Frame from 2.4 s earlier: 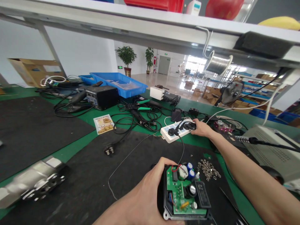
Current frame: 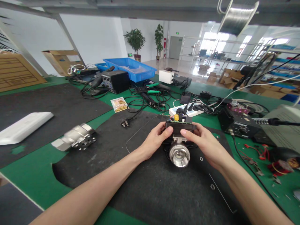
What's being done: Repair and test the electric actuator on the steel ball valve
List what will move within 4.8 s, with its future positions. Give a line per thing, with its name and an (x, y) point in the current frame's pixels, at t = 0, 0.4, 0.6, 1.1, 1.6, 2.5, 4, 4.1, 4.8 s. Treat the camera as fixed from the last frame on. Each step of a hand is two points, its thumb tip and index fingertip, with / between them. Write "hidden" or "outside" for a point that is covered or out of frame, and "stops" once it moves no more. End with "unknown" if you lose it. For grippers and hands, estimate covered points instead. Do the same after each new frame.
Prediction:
steel ball valve with black electric actuator: (180, 139) (180, 139) (180, 139) (182, 148) (182, 149) (182, 144) (181, 140) stops
left hand: (173, 128)/(175, 125) (175, 130)/(175, 125) (176, 132)/(175, 125) (181, 146)/(176, 128) (182, 148)/(177, 129) (181, 139)/(178, 125) (175, 133)/(175, 125) stops
right hand: (182, 130)/(184, 122) (182, 130)/(184, 122) (182, 131)/(184, 123) (194, 127)/(191, 122) (189, 130)/(187, 126) (185, 122)/(187, 123) (183, 118)/(186, 122) stops

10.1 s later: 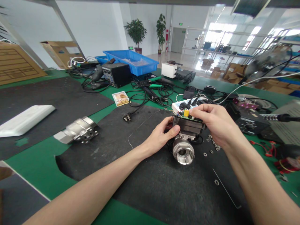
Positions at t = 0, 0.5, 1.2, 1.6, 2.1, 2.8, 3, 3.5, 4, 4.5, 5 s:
right hand: (187, 111)/(193, 115) (188, 112)/(192, 116) (188, 112)/(192, 116) (188, 111)/(190, 114) (189, 110)/(188, 114) stops

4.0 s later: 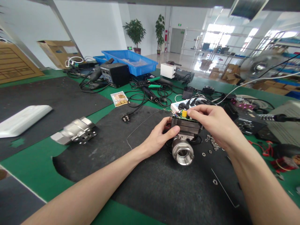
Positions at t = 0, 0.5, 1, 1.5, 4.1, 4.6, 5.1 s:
steel ball valve with black electric actuator: (185, 135) (185, 136) (185, 136) (185, 137) hidden hidden (178, 134)
right hand: (187, 111)/(186, 114) (186, 113)/(186, 113) (187, 114)/(185, 114) (187, 113)/(185, 114) (202, 100)/(204, 97) (203, 100)/(206, 98) (203, 102)/(205, 98)

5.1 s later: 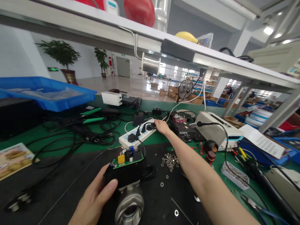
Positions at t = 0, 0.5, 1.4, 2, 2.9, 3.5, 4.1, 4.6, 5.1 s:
steel ball valve with black electric actuator: (129, 181) (129, 187) (129, 185) (129, 185) (129, 185) (129, 186) (125, 196) (122, 198) (120, 202)
left hand: (115, 174)/(116, 161) (117, 178)/(122, 164) (118, 176)/(123, 164) (117, 177)/(123, 165) (118, 176)/(123, 166) (118, 177)/(122, 166) (115, 195)/(122, 167) (112, 200)/(120, 170) (111, 203)/(119, 172)

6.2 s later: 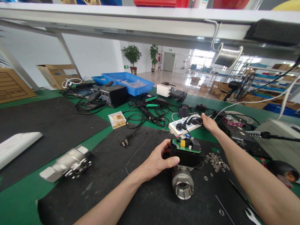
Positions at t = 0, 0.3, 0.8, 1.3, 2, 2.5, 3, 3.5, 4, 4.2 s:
left hand: (181, 160)/(180, 144) (181, 160)/(180, 144) (181, 160)/(179, 144) (180, 160)/(180, 144) (181, 159)/(180, 144) (180, 155)/(179, 144) stops

